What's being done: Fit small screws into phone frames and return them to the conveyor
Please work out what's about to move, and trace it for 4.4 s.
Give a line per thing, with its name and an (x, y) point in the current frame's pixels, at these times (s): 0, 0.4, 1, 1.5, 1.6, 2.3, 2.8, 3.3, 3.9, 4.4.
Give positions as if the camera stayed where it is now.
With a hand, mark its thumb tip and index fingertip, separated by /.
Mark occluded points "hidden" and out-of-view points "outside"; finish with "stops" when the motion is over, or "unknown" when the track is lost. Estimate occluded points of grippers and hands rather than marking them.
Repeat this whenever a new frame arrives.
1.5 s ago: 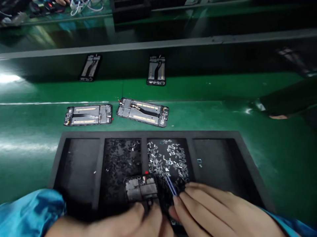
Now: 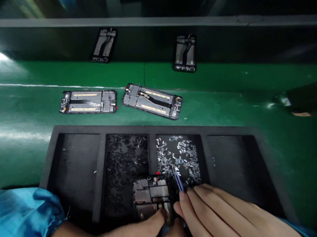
blue tweezers: (180, 184) (179, 183) (210, 172) (173, 147) (173, 146) (190, 165) (187, 162) (186, 166) (216, 185) (242, 188)
black phone frame with flex cable: (153, 205) (154, 205) (159, 197) (161, 186) (162, 185) (160, 184) (160, 182) (162, 220) (156, 232) (157, 229)
right hand: (197, 230)/(175, 211) (198, 230)/(169, 202) (186, 174)/(174, 179) (156, 153)/(162, 169) (156, 153)/(163, 170) (167, 172)/(158, 172) (166, 171)/(157, 171) (164, 175)/(156, 176) (189, 186)/(176, 181) (204, 183)/(195, 176)

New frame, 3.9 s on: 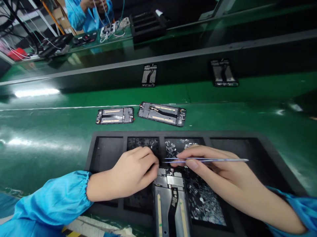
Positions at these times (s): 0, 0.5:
blue tweezers: (206, 160) (227, 164)
left hand: (156, 164)/(157, 167) (157, 177)/(160, 168)
right hand: (187, 161)/(181, 162) (201, 163)/(195, 160)

